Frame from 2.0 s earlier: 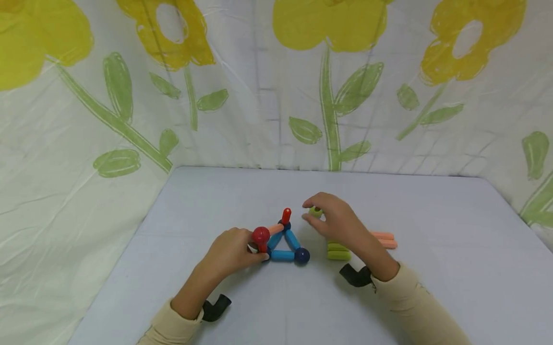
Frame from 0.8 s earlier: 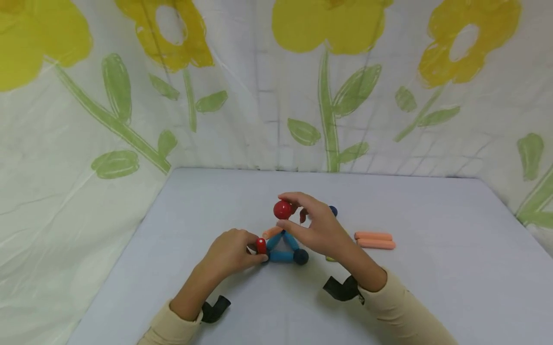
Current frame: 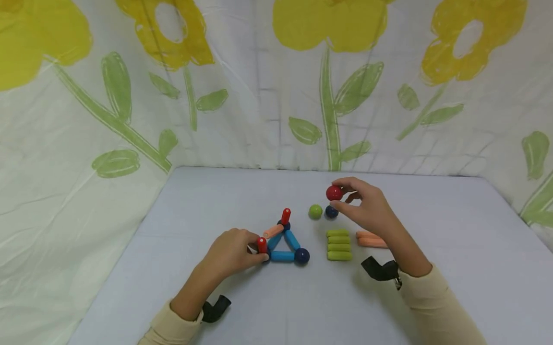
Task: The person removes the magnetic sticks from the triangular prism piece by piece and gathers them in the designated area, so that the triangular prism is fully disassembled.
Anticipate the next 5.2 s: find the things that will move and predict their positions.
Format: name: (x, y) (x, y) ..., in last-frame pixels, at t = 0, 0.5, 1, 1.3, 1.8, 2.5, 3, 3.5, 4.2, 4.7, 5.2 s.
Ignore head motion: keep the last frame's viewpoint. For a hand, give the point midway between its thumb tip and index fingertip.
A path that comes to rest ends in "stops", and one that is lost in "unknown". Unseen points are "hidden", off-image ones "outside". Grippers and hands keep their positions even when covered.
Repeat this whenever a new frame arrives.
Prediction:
red magnetic ball: (334, 194) (350, 204) (347, 210) stops
short red magnetic stick: (286, 217) (286, 217) (286, 217) (286, 217) (286, 217) (295, 225) (304, 232) (316, 239) (342, 267) (339, 264) hidden
right hand: (329, 196) (346, 206) (343, 212) (341, 212) (340, 205) (289, 230) (301, 236) (313, 244) (338, 271) (332, 266) (297, 247)

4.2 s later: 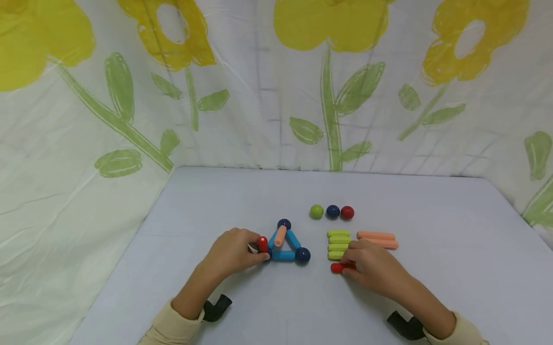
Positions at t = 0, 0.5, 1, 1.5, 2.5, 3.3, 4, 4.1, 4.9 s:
long peach magnetic stick: (280, 236) (280, 236) (280, 236) (292, 227) (309, 214) (384, 249) stops
right hand: (339, 271) (333, 266) (298, 247) (283, 235) (306, 219) (381, 252) (381, 256) (381, 256) (355, 250)

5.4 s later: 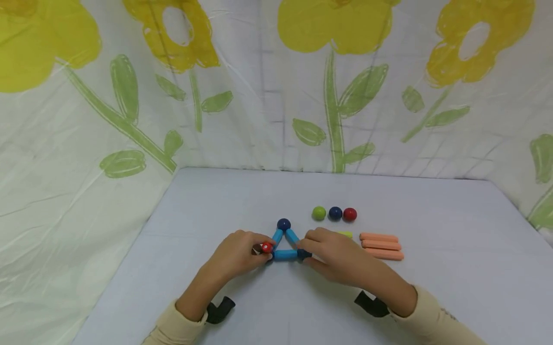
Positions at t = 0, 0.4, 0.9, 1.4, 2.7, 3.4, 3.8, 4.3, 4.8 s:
short red magnetic stick: (267, 248) (266, 252) (267, 259) (292, 264) (345, 273) hidden hidden (343, 274) (343, 274)
navy magnetic ball: (303, 254) hidden hidden hidden (305, 255) (304, 256) (304, 256) (316, 245) (346, 211)
right hand: (297, 256) (268, 254) (262, 260) (284, 267) (339, 278) (306, 264) (296, 263) (305, 253) (338, 215)

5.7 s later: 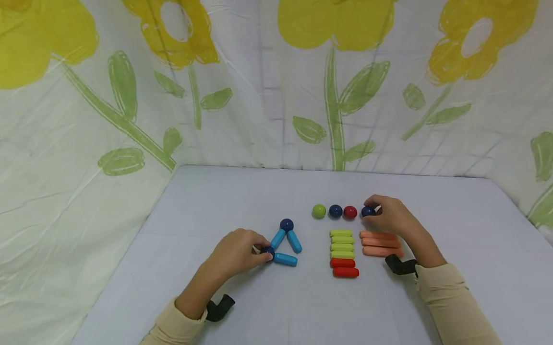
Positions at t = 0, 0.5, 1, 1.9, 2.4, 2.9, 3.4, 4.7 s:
short blue magnetic stick: (294, 241) (294, 241) (294, 241) (291, 243) (307, 268) (337, 296) (344, 282) hidden
right hand: (361, 213) (361, 212) (340, 217) (292, 246) (308, 271) (339, 301) (349, 286) (285, 263)

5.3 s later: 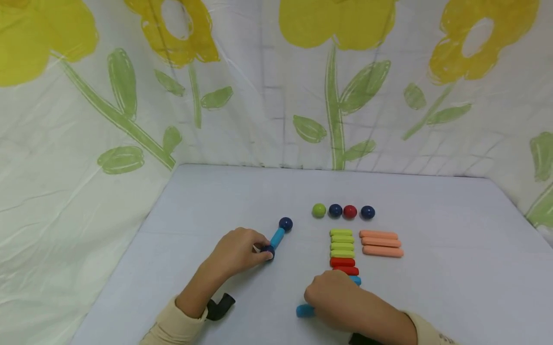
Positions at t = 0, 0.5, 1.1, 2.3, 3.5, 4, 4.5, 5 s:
short blue magnetic stick: (307, 310) (353, 301) (355, 290) (345, 291) (352, 291) stops
navy magnetic ball: (285, 224) (285, 224) (300, 240) (304, 258) (326, 248) (381, 211) stops
short blue magnetic stick: (277, 238) (277, 238) (284, 247) (285, 257) stops
right hand: (312, 310) (359, 303) (359, 292) (341, 291) (320, 253) (371, 214) (377, 216) (379, 214)

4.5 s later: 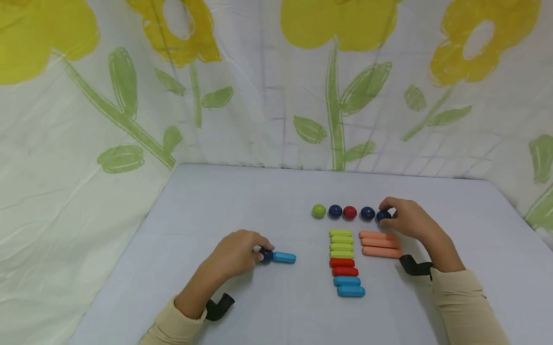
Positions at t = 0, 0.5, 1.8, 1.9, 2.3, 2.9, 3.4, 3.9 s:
short blue magnetic stick: (284, 258) (284, 258) (285, 256) (286, 257) (303, 297) (341, 306) (346, 300) hidden
navy magnetic ball: (265, 255) (266, 255) (266, 255) (266, 255) (267, 254) (267, 254) (266, 255) (286, 274)
right hand: (376, 217) (379, 214) (283, 270) (283, 272) (302, 298) (346, 309) (347, 300) (323, 296)

